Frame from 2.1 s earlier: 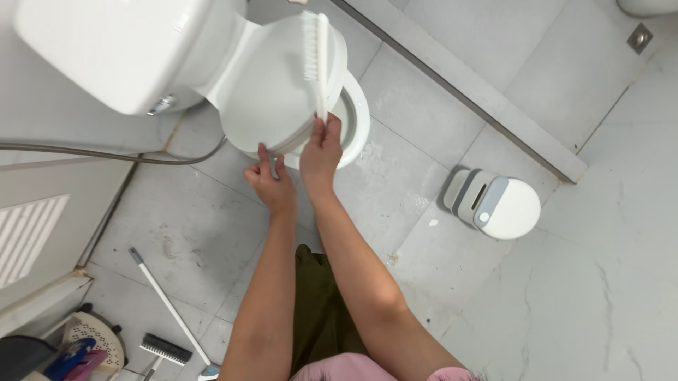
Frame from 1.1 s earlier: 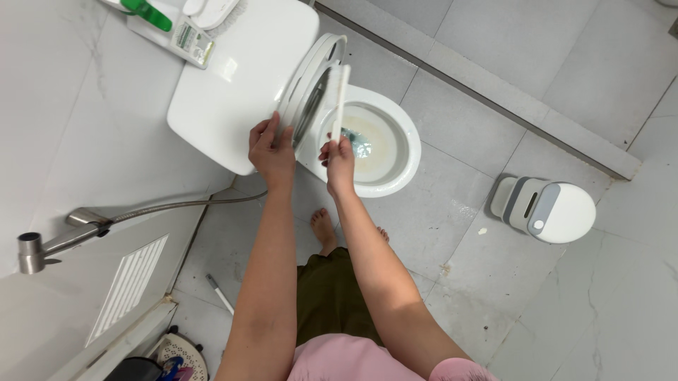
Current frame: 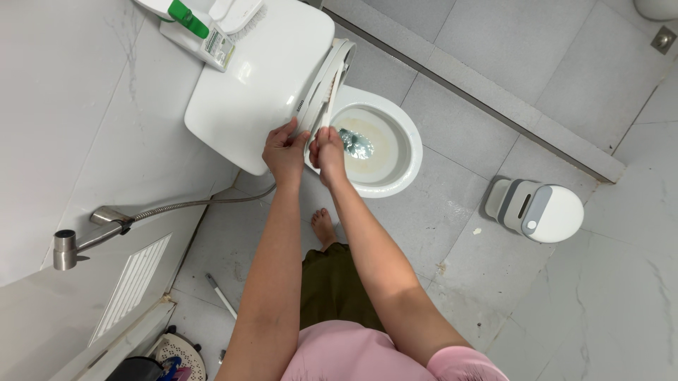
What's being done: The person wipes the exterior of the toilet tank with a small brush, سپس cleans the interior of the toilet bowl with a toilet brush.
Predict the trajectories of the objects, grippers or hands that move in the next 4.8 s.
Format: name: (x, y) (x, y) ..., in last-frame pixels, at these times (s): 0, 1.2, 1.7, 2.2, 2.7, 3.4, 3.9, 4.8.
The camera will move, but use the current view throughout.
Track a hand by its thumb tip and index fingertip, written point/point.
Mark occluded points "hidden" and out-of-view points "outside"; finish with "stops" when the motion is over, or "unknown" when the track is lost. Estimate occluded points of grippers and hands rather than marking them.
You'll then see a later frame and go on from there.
white long-handled scrub brush: (333, 102) (309, 154) (306, 158) (318, 127) (319, 134) (346, 86) (345, 91) (338, 111)
white toilet seat and lid: (322, 93) (324, 101) (324, 97) (319, 95) (322, 95) (316, 100) (315, 109) (308, 116)
left hand: (308, 135)/(296, 121) (296, 159)/(289, 148) (289, 157)/(285, 151) (291, 158)/(289, 154) (297, 149)/(294, 147) (325, 141)/(324, 137) (324, 130)/(324, 128) (313, 119)/(317, 117)
right hand: (324, 128)/(319, 139) (303, 174)/(299, 174) (300, 181)/(296, 187) (309, 149)/(304, 156) (310, 162)/(309, 163) (339, 112)/(335, 123) (347, 116)/(341, 130) (345, 138)/(345, 148)

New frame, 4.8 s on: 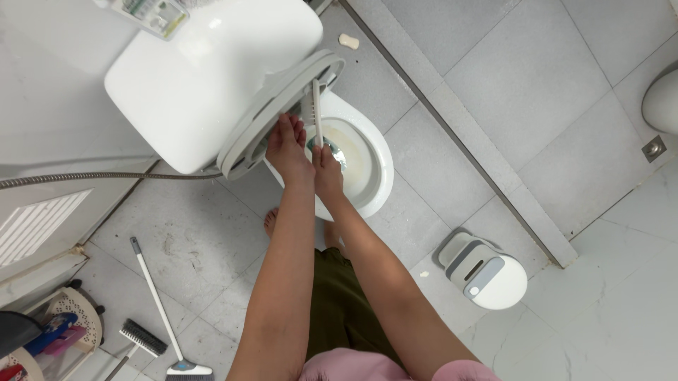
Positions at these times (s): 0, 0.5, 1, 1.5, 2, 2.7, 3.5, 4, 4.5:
white long-handled scrub brush: (317, 114) (330, 110) (332, 105) (357, 99) (360, 95) (352, 106) (327, 125) (331, 133) (336, 127)
white toilet seat and lid: (279, 113) (276, 118) (276, 123) (272, 123) (270, 123) (274, 126) (290, 111) (294, 118) (297, 116)
left hand: (283, 119)/(289, 117) (285, 117)/(295, 118) (290, 120)/(299, 121) (292, 117)/(301, 120) (291, 115)/(300, 118) (295, 116)/(304, 118) (304, 109)/(311, 111) (284, 142)/(291, 140) (262, 164)/(270, 164)
right hand: (316, 147)/(315, 156) (325, 134)/(319, 147) (328, 126)/(320, 139) (371, 129)/(371, 117) (392, 127)/(377, 98) (369, 123)/(369, 119) (327, 147)/(329, 145) (336, 155)/(340, 148) (337, 149)/(338, 144)

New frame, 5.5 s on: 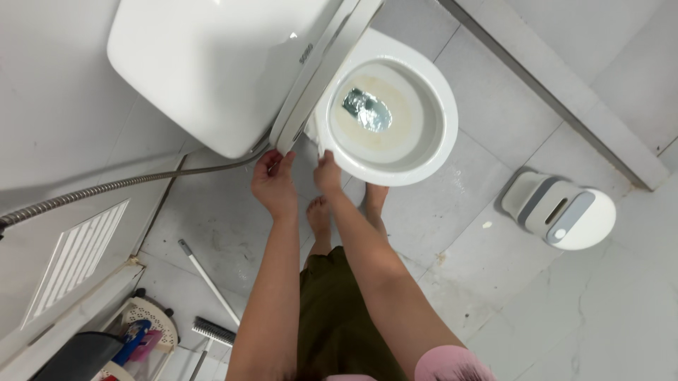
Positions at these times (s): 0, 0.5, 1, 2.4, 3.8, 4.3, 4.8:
white long-handled scrub brush: (319, 137) (318, 157) (309, 158) (313, 152) (309, 144) (319, 147) (314, 158)
white toilet seat and lid: (320, 68) (310, 82) (316, 87) (310, 86) (317, 75) (309, 77) (303, 82)
left hand: (290, 152)/(279, 153) (286, 153)/(280, 148) (284, 153)/(278, 150) (277, 155)/(276, 150) (279, 155)/(282, 153) (277, 153)/(279, 148) (274, 152)/(276, 146)
right hand: (319, 160)/(323, 152) (333, 179)/(331, 169) (319, 176)/(316, 172) (333, 166)/(331, 158) (313, 168)/(317, 151) (327, 177)/(329, 162) (334, 175)/(335, 164)

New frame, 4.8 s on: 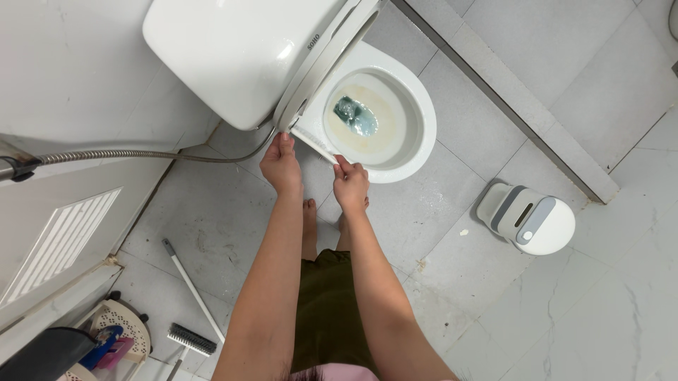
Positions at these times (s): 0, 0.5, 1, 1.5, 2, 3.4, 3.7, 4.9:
white long-handled scrub brush: (318, 148) (340, 117) (349, 102) (353, 87) (347, 68) (314, 140) (313, 138) (333, 113)
white toilet seat and lid: (323, 62) (327, 56) (330, 51) (325, 54) (326, 62) (345, 56) stops
left hand: (285, 135)/(285, 132) (287, 133)/(286, 130) (288, 131)/(285, 129) (287, 134)/(285, 129) (293, 138)/(286, 130) (293, 154)/(291, 145) (288, 162)/(290, 152) (298, 143)/(301, 130)
right hand: (336, 165)/(338, 155) (371, 131)/(355, 113) (382, 120)/(372, 102) (378, 114)/(376, 100) (383, 117)/(377, 96) (342, 155)/(333, 143) (346, 155)/(336, 144) (361, 139)/(355, 125)

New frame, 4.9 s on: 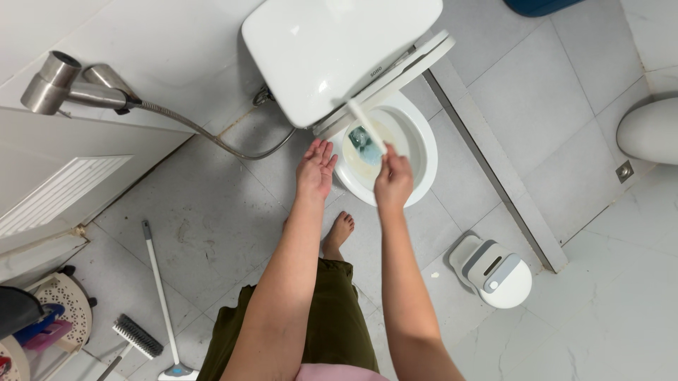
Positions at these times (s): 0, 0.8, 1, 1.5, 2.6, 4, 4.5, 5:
white long-handled scrub brush: (368, 126) (353, 133) (394, 111) (372, 125) (409, 112) (356, 146) (347, 153) (343, 153)
left hand: (317, 148)/(320, 138) (315, 150)/(316, 139) (316, 150)/(316, 139) (317, 149)/(315, 138) (318, 151)/(316, 140) (321, 148)/(319, 138) (319, 159)/(318, 149) (307, 165)/(307, 157)
right hand: (385, 154)/(384, 141) (392, 166)/(387, 144) (406, 161)/(406, 139) (401, 164)/(392, 142) (417, 159)/(413, 136) (381, 182)/(372, 161) (378, 182)/(367, 160) (374, 182)/(362, 160)

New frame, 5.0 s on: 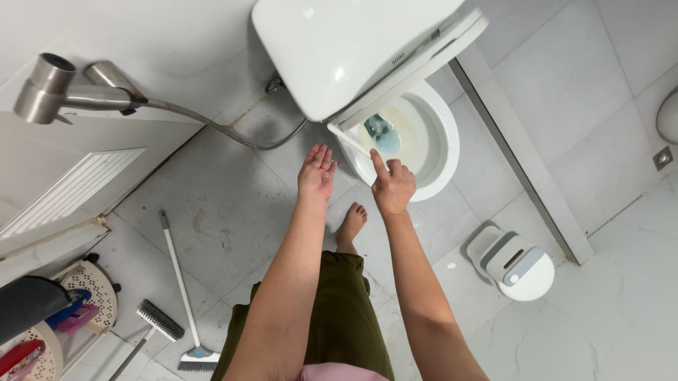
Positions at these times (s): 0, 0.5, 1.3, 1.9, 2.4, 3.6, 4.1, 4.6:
white long-handled scrub brush: (354, 144) (432, 87) (403, 83) (380, 102) (420, 96) (420, 95) (432, 87) (424, 100)
white toilet seat and lid: (408, 72) (395, 79) (383, 72) (386, 67) (395, 74) (380, 91) (379, 94) (382, 99)
left hand: (317, 156)/(317, 147) (323, 143)/(328, 138) (308, 144)/(319, 152) (305, 144)/(316, 149) (310, 146)/(326, 148) (309, 162)/(327, 152) (309, 164)/(326, 156) (313, 168)/(329, 160)
right hand: (386, 174)/(374, 151) (427, 133)/(435, 110) (378, 106)/(390, 95) (368, 122)/(370, 119) (425, 138)/(425, 112) (451, 118)/(439, 98) (456, 114)/(445, 98) (443, 124)/(437, 104)

